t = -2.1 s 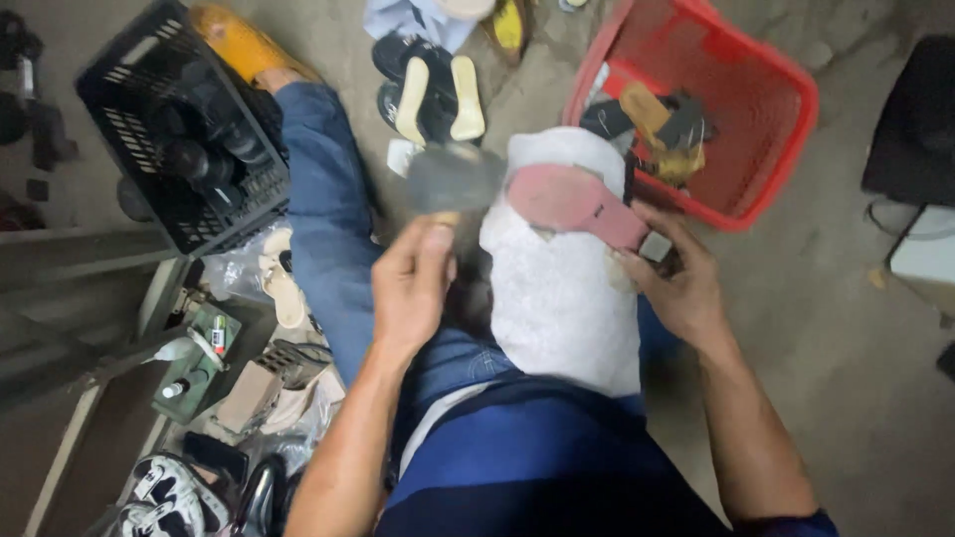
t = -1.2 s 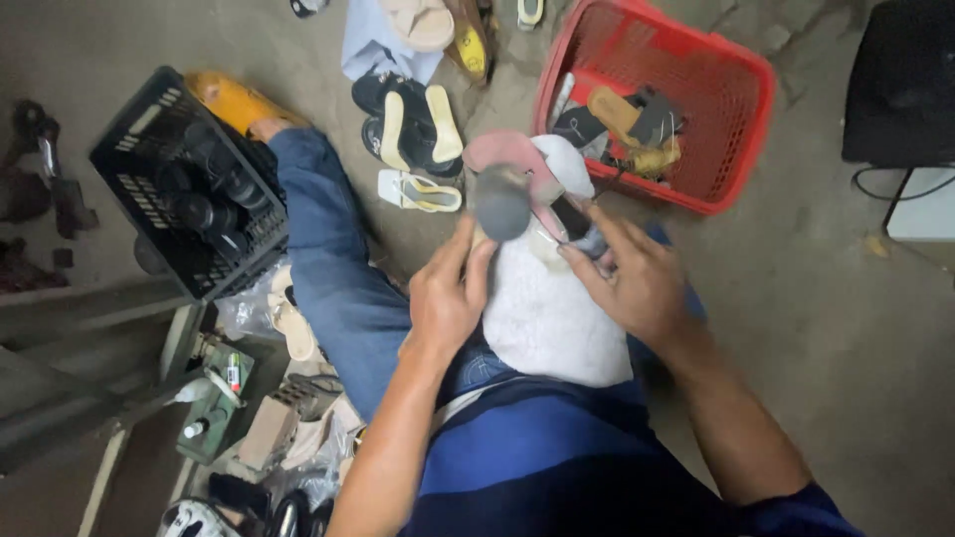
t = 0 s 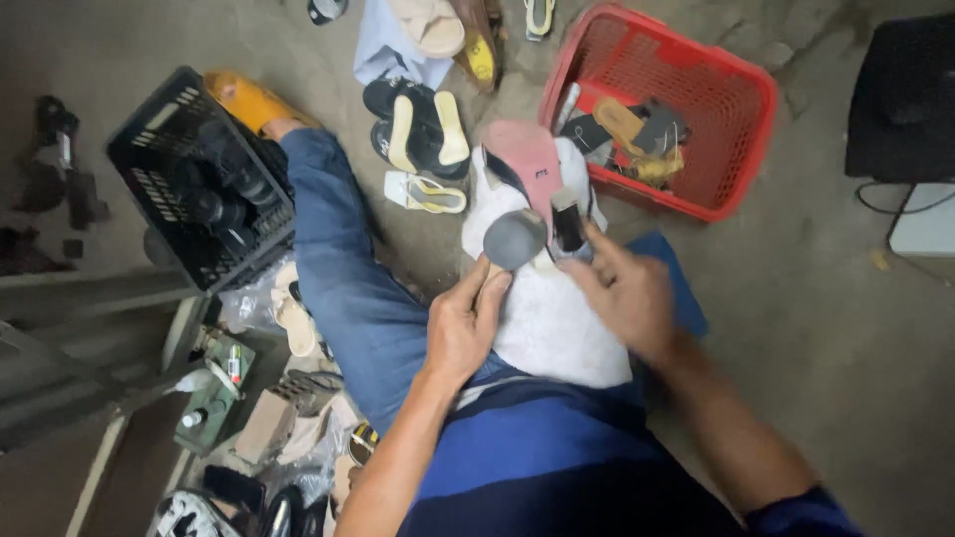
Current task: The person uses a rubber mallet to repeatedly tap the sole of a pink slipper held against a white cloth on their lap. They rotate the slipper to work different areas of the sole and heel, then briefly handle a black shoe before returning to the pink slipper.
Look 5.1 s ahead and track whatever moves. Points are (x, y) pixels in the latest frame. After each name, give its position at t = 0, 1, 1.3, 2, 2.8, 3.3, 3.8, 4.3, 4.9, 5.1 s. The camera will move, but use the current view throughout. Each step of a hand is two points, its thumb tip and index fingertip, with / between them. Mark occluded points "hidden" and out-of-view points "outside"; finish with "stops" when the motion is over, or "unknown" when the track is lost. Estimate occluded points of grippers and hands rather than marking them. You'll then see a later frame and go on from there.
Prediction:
rubber mallet with wooden handle: (512, 243) (499, 246) (480, 201) (397, 143) (316, 221) (513, 266) (502, 284) (472, 251) (497, 240) (451, 214)
pink-soled heeled slipper: (539, 176) (556, 192) (551, 193) (563, 196) (577, 156) (575, 207) (564, 193) (544, 194) (548, 202) (540, 187)
left hand: (507, 273)/(498, 248) (481, 280)/(481, 257) (456, 250)/(458, 251) (419, 196)/(442, 217) (329, 265)/(348, 252) (489, 295)/(491, 268) (481, 299)/(490, 308) (475, 274)/(477, 293) (483, 267)/(479, 295) (453, 252)/(457, 285)
right hand: (567, 253)/(589, 221) (521, 145)/(516, 121) (534, 147)/(525, 127) (534, 174)/(522, 148) (600, 106)/(620, 41) (628, 194)/(636, 191) (614, 188)/(629, 168) (587, 181)/(587, 154) (571, 255)/(594, 163) (536, 229)/(575, 162)

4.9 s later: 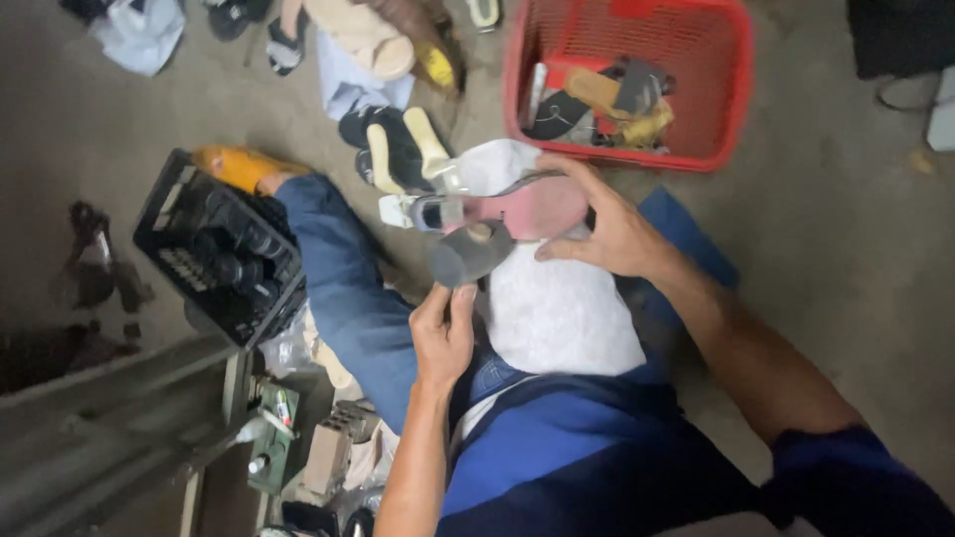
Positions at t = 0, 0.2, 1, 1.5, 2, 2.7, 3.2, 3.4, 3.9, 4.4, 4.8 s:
rubber mallet with wooden handle: (469, 257) (411, 247) (472, 269) (510, 245) (493, 288) (520, 225) (544, 214) (481, 198) (477, 192) (437, 194) (466, 232)
pink-soled heeled slipper: (503, 210) (490, 199) (471, 200) (476, 194) (475, 200) (487, 196) (515, 192) (558, 214) (564, 188) (527, 171) (538, 199)
left hand: (460, 286)/(465, 313) (421, 282)/(434, 312) (453, 305)/(451, 280) (494, 281)/(486, 252) (491, 304)/(487, 289) (506, 276)/(484, 239) (521, 265)/(502, 231) (491, 257)/(498, 257) (461, 247)/(478, 257) (435, 235)/(445, 257) (453, 272)/(453, 281)
right hand: (538, 256)/(537, 162) (499, 239)/(517, 167) (499, 237)/(492, 168) (505, 230)/(502, 171) (505, 234)/(503, 176) (514, 246)/(523, 167) (545, 246)/(571, 179) (550, 248)/(580, 178) (554, 235)/(591, 169) (540, 227)/(560, 145) (552, 251)/(575, 183)

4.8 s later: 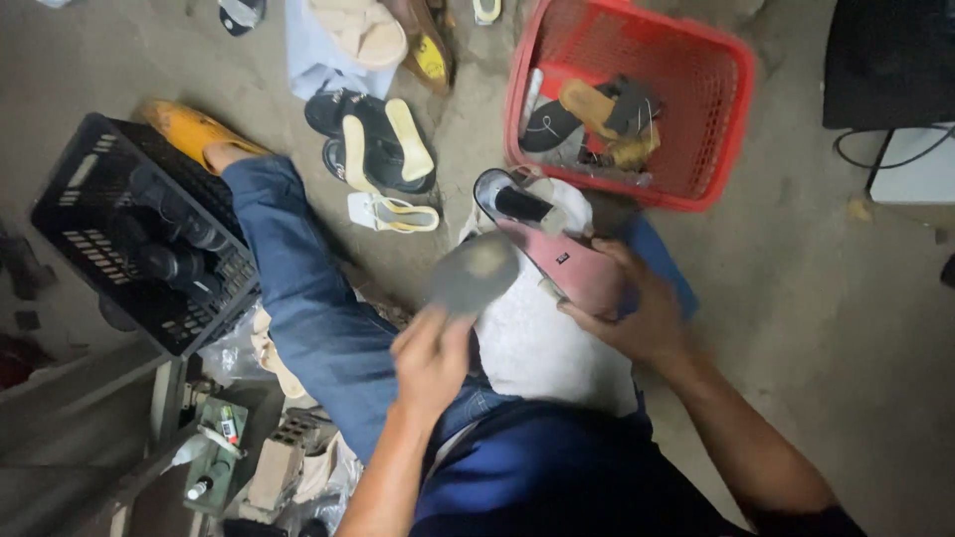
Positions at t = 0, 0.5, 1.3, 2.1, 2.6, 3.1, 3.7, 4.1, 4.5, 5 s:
rubber mallet with wooden handle: (472, 276) (429, 295) (434, 274) (479, 298) (480, 260) (536, 284) (478, 292) (443, 373) (601, 361) (495, 339)
pink-soled heeled slipper: (555, 251) (550, 246) (547, 236) (492, 224) (485, 209) (482, 214) (498, 219) (563, 271) (568, 248) (526, 241)
left hand: (457, 322)/(454, 329) (443, 313)/(450, 321) (448, 299)/(455, 318) (461, 344)/(456, 322) (472, 315)/(462, 289) (519, 327)/(506, 294) (476, 335)/(462, 313) (452, 419)/(466, 419) (575, 401)/(559, 358) (485, 384)/(469, 352)
right hand: (565, 307)/(598, 240) (562, 308)/(592, 240) (553, 296)/(586, 226) (519, 272)/(527, 214) (497, 270)/(501, 199) (507, 269)/(515, 201) (520, 271)/(529, 207) (557, 334)/(620, 277) (654, 275)/(639, 248) (555, 222)/(537, 187)

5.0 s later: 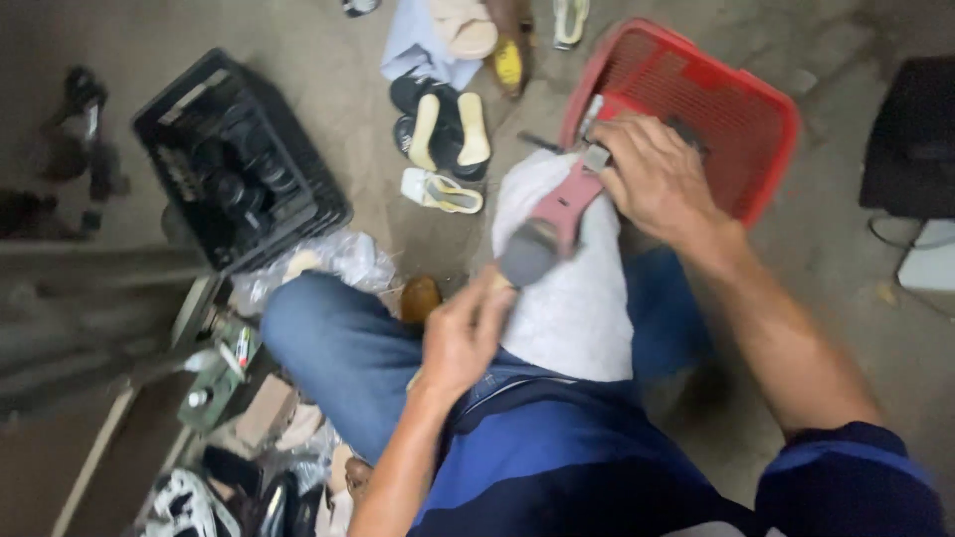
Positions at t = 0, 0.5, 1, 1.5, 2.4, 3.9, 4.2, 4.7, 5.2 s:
rubber mallet with wooden handle: (527, 255) (495, 196) (473, 140) (517, 191) (498, 231) (505, 197) (482, 200) (497, 188) (508, 181)
pink-soled heeled slipper: (569, 197) (559, 208) (550, 170) (543, 169) (558, 176) (562, 207) (587, 216) (585, 218) (558, 217)
left hand: (510, 292)/(501, 265) (480, 242)/(484, 255) (470, 195)/(472, 177) (503, 232)/(494, 206) (486, 268)/(489, 268) (485, 239)/(486, 221) (466, 236)/(471, 227) (465, 231)/(468, 221) (494, 228)/(484, 208)
right hand: (600, 173)/(591, 137) (598, 236)/(612, 202) (580, 215)/(600, 187) (572, 228)/(588, 191) (587, 247)/(598, 208) (600, 256)/(602, 200) (612, 249)/(616, 199) (614, 249)/(615, 199) (611, 256)/(592, 198)

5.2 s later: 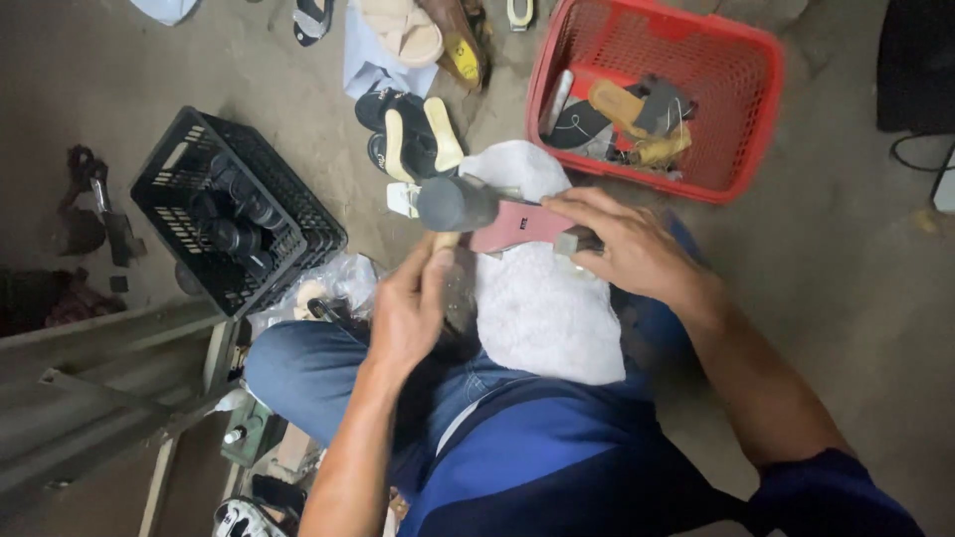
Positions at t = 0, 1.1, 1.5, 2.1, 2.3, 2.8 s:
rubber mallet with wooden handle: (454, 207) (484, 252) (475, 285) (484, 252) (491, 244) (473, 246)
left hand: (446, 259)/(437, 237) (459, 316)/(458, 323) (462, 321)/(450, 279) (474, 301)/(455, 262) (476, 289)/(462, 256) (458, 297)/(463, 276)
right hand: (578, 260)/(546, 206) (576, 263)/(543, 218) (564, 264)/(554, 216) (554, 254)/(543, 212) stops

